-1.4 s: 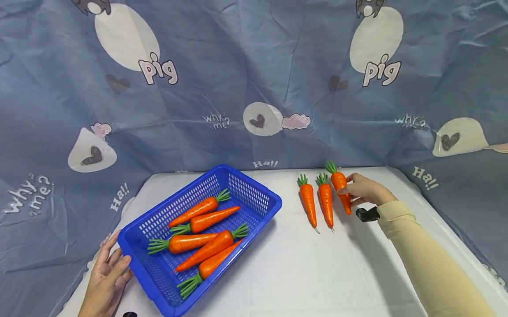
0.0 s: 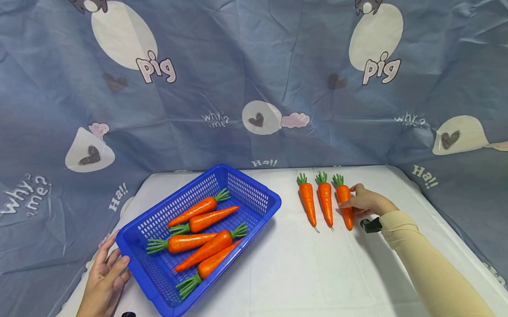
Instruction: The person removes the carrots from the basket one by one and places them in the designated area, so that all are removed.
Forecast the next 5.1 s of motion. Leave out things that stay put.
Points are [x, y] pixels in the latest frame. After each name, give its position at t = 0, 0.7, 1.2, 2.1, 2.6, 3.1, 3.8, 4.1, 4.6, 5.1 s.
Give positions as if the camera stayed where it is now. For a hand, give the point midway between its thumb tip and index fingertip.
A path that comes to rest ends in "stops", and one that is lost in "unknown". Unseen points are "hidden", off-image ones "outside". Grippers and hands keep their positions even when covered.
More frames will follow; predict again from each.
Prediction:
right hand: [341, 198] [342, 197] [344, 196] [346, 187] [320, 174] [280, 172] [220, 193] [211, 201] [197, 208] [201, 219]

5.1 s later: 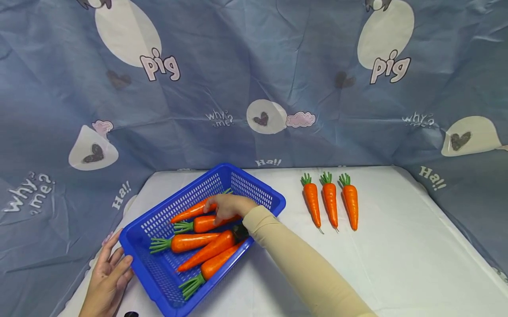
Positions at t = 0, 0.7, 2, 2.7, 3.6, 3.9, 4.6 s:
orange toy carrot: [210, 223] [211, 226] [217, 217] [227, 199] [238, 182] [242, 178] [270, 176]
right hand: [204, 219] [205, 226] [212, 216] [222, 200] [231, 182] [235, 177] [263, 175]

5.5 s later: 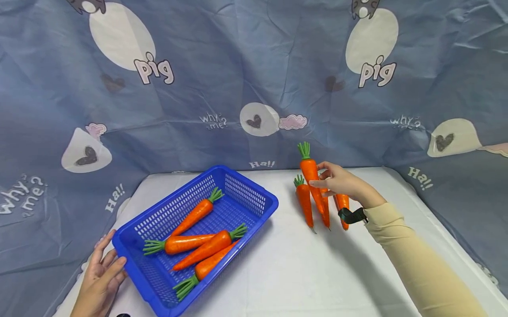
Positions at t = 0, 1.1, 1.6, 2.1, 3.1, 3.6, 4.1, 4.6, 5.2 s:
orange toy carrot: [313, 179] [357, 193] [362, 201] [360, 201] [357, 200] stops
right hand: [306, 177] [352, 193] [359, 203] [359, 199] [356, 198] [356, 199] [355, 197] [356, 192] [342, 182]

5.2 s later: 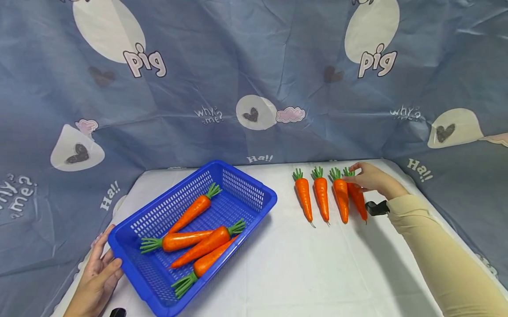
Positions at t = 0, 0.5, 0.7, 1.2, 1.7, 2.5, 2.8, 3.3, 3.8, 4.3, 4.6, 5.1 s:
right hand: [341, 176] [316, 172] [309, 172] [284, 177] [257, 186] [202, 202] [184, 209] [165, 220] [164, 229] [168, 237] [171, 239] [175, 240]

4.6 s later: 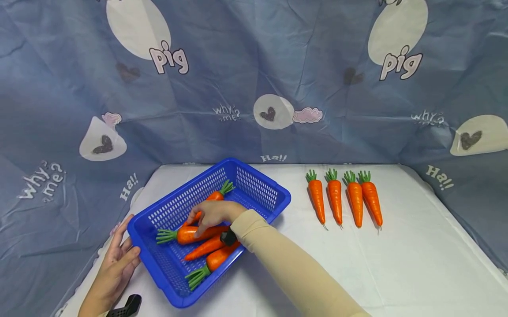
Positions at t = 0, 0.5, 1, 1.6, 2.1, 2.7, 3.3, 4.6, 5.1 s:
orange toy carrot: [195, 234] [195, 234] [195, 234] [196, 235] [196, 236] [196, 231] [194, 229] [201, 210] [210, 198]
right hand: [186, 232] [190, 233] [194, 232] [195, 234] [195, 235] [194, 231] [192, 229] [197, 212] [205, 199]

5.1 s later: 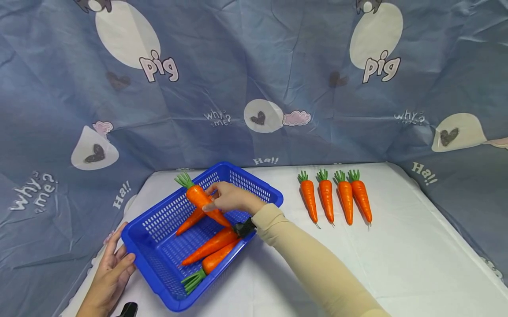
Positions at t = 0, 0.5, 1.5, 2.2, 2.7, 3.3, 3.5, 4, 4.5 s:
orange toy carrot: [204, 202] [213, 197] [242, 193] [283, 201] [305, 208] [321, 225] [325, 229] [333, 243] [331, 252]
right hand: [199, 203] [207, 199] [238, 195] [278, 198] [301, 204] [316, 220] [320, 224] [326, 236] [325, 248]

